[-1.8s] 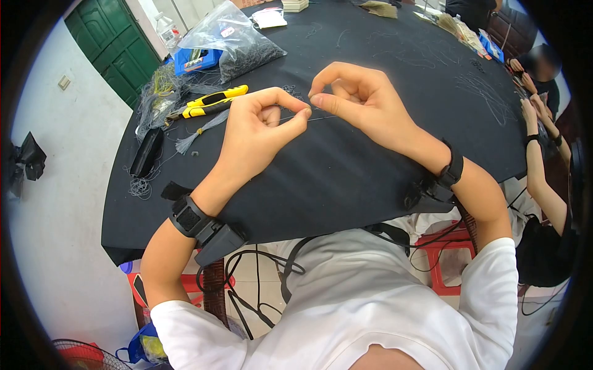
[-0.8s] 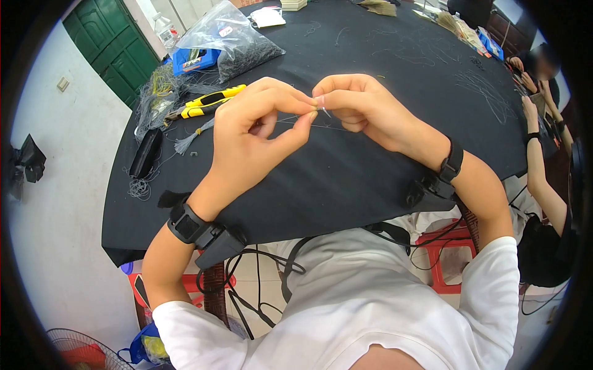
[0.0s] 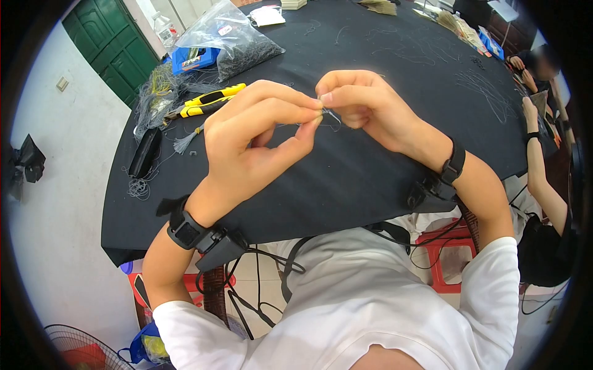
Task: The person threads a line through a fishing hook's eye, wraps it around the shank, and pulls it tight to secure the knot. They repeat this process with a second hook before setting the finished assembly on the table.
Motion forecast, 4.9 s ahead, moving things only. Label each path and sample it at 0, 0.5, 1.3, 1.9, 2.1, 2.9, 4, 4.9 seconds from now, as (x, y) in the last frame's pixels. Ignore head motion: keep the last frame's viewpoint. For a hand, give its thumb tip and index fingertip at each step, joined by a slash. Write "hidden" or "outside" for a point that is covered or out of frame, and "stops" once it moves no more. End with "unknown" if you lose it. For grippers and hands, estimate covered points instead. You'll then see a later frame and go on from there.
small metal fishing hook: (333, 116) (339, 129) (338, 128) (311, 94) (318, 104) (329, 115) (318, 104) (312, 101)
thin gray fishing line: (331, 128) (328, 115) (342, 142) (310, 120) (288, 116) (325, 103) (317, 116) (313, 111)
left hand: (307, 122)/(311, 113) (309, 138)/(314, 124) (307, 134)/(312, 122) (295, 105)/(292, 97) (302, 117)/(300, 109) (312, 125)/(312, 116) (305, 112)/(305, 103) (300, 107)/(299, 100)
right hand: (327, 96)/(324, 101) (330, 100)/(325, 102) (330, 103)/(324, 106) (326, 119)/(329, 115) (331, 101)/(331, 94) (327, 87)/(326, 93) (328, 113)/(329, 111) (330, 110)/(337, 106)

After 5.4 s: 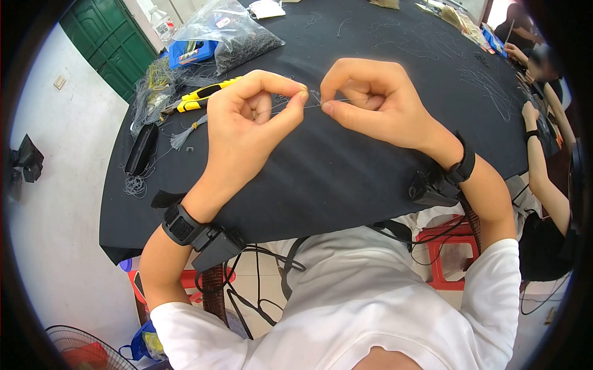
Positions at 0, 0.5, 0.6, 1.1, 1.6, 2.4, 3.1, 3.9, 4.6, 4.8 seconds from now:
small metal fishing hook: (313, 93) (317, 98) (319, 100) (330, 108) (326, 107) (319, 101) (317, 97) (306, 88) (313, 98) (305, 91)
thin gray fishing line: (312, 106) (316, 105) (292, 115) (293, 118) (291, 114) (322, 116) (320, 106) (314, 109) (326, 109) (320, 111)
left hand: (301, 100)/(300, 93) (306, 107)/(304, 99) (310, 115)/(307, 106) (306, 122)/(312, 110) (305, 117)/(310, 106) (305, 113)/(303, 104) (302, 107)/(303, 98) (297, 94)/(296, 86) (303, 102)/(302, 98) (295, 94)/(292, 92)
right hand: (334, 110)/(336, 105) (336, 110)/(336, 105) (334, 106)/(334, 100) (326, 96)/(328, 97) (327, 86)/(327, 83) (319, 89)/(321, 84) (326, 79)/(329, 78) (327, 94)/(331, 95) (336, 70)/(331, 74) (329, 87)/(327, 90)

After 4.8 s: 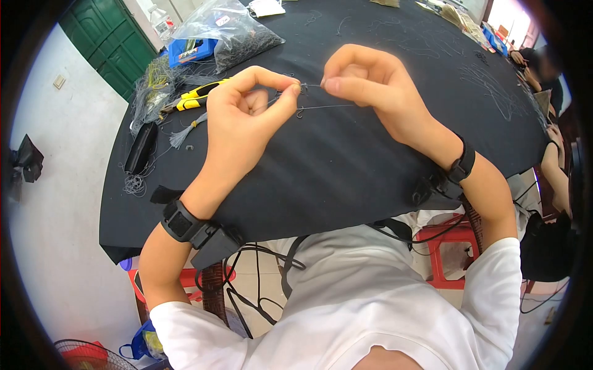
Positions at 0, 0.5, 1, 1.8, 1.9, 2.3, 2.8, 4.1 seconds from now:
small metal fishing hook: (305, 87) (308, 89) (300, 88) (306, 95) (309, 94) (310, 92) (311, 100) (308, 94)
thin gray fishing line: (321, 107) (314, 124) (313, 122) (311, 130) (311, 130) (317, 128) (317, 125) (318, 107)
left hand: (295, 91)/(292, 89) (296, 91)/(298, 88) (290, 89)/(288, 88) (297, 89)/(299, 85) (297, 90)/(297, 87) (298, 94)/(296, 92) (300, 102)/(298, 101) (298, 97)/(297, 94)
right hand: (330, 82)/(327, 86) (315, 110)/(312, 112) (328, 96)/(322, 98) (320, 99)/(309, 108) (320, 98)/(311, 106) (322, 97)/(318, 104) (320, 103)/(317, 109) (329, 89)/(327, 86)

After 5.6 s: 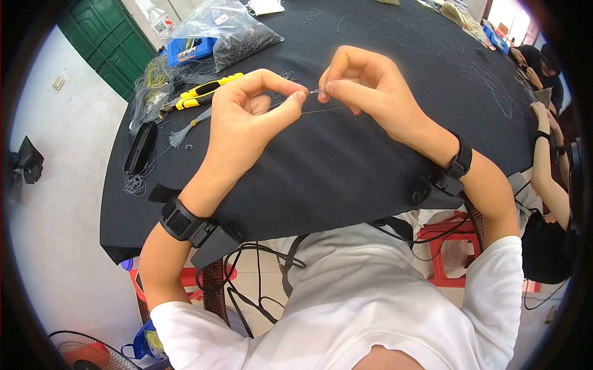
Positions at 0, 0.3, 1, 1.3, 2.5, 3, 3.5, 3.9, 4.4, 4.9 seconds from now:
small metal fishing hook: (311, 92) (312, 94) (310, 94) (313, 95) (311, 96) (310, 98) (328, 110) (306, 86) (329, 112) (308, 90)
thin gray fishing line: (321, 110) (320, 117) (318, 109) (320, 111) (314, 139) (315, 111) (337, 116) (304, 119) (323, 100) (308, 116)
left hand: (300, 97)/(298, 94) (301, 99)/(299, 95) (300, 98)/(297, 95) (301, 100)/(300, 97) (295, 92)/(294, 90) (302, 105)/(299, 103) (306, 113)/(309, 106) (296, 88)/(296, 86) (312, 117)/(309, 111) (298, 88)/(297, 86)
right hand: (330, 86)/(332, 91) (325, 91)/(326, 94) (327, 87)/(328, 87) (326, 85)/(327, 86) (316, 115)/(321, 121) (325, 100)/(328, 96) (322, 88)/(325, 91) (319, 113)/(327, 114) (328, 89)/(330, 87) (317, 107)/(322, 108)

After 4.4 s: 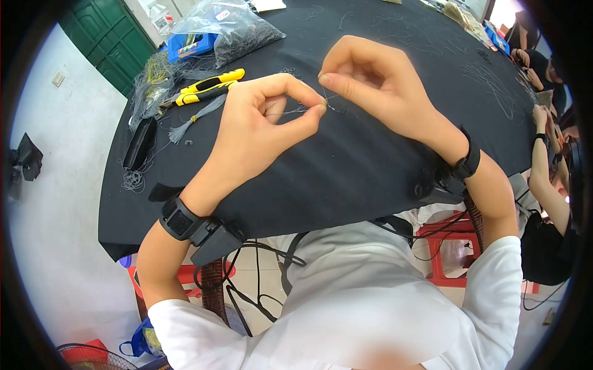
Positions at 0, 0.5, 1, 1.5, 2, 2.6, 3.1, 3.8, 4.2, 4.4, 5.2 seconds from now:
small metal fishing hook: (332, 108) (311, 85) (335, 111) (308, 83) (330, 106) (332, 104) (333, 102) (316, 86) (334, 104) (336, 104) (330, 91)
thin gray fishing line: (326, 95) (311, 112) (326, 95) (304, 115) (327, 97) (312, 118) (340, 95) (312, 129) (294, 108) (329, 89) (343, 94)
left hand: (315, 113)/(312, 107) (300, 84)/(300, 81) (317, 111)/(317, 107) (300, 84)/(300, 82) (317, 108)/(316, 104) (308, 94)/(307, 93) (318, 105)/(319, 99) (303, 86)/(304, 79) (317, 105)/(317, 96) (321, 107)/(321, 98) (307, 98)/(312, 91)
right hand: (332, 85)/(333, 82) (320, 102)/(325, 104) (328, 83)/(329, 82) (317, 110)/(325, 110) (325, 85)/(329, 86) (324, 103)/(333, 100) (330, 73)/(336, 72) (314, 116)/(320, 113) (334, 86)/(338, 80) (334, 76)/(337, 71) (334, 66)/(335, 67)

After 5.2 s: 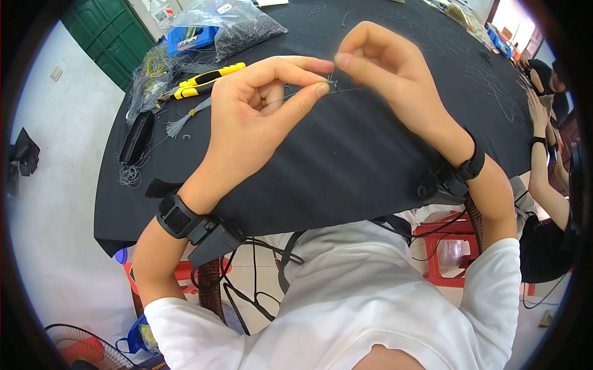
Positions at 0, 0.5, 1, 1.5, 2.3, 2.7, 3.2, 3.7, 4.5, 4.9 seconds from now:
small metal fishing hook: (335, 86) (338, 94) (330, 88) (326, 90) (312, 82) (313, 89) (315, 99) (310, 114) stops
thin gray fishing line: (348, 90) (344, 105) (317, 107) (291, 90) (307, 77) (310, 82) (304, 83) (269, 81) (255, 89) (254, 89)
left hand: (311, 93)/(316, 85) (317, 99)/(321, 93) (307, 90)/(309, 79) (314, 88)/(312, 80) (303, 84)/(295, 74) (301, 85)/(294, 77) (283, 77)/(277, 68) (214, 52)/(205, 48) (164, 59)/(155, 60) (159, 61)/(150, 62)
right hand: (340, 61)/(341, 62) (336, 64)/(338, 64) (325, 89)/(324, 95) (323, 88)/(318, 88) (325, 81)/(311, 98) (327, 88)/(320, 105) (328, 96)/(322, 109) (322, 111)/(319, 127) stops

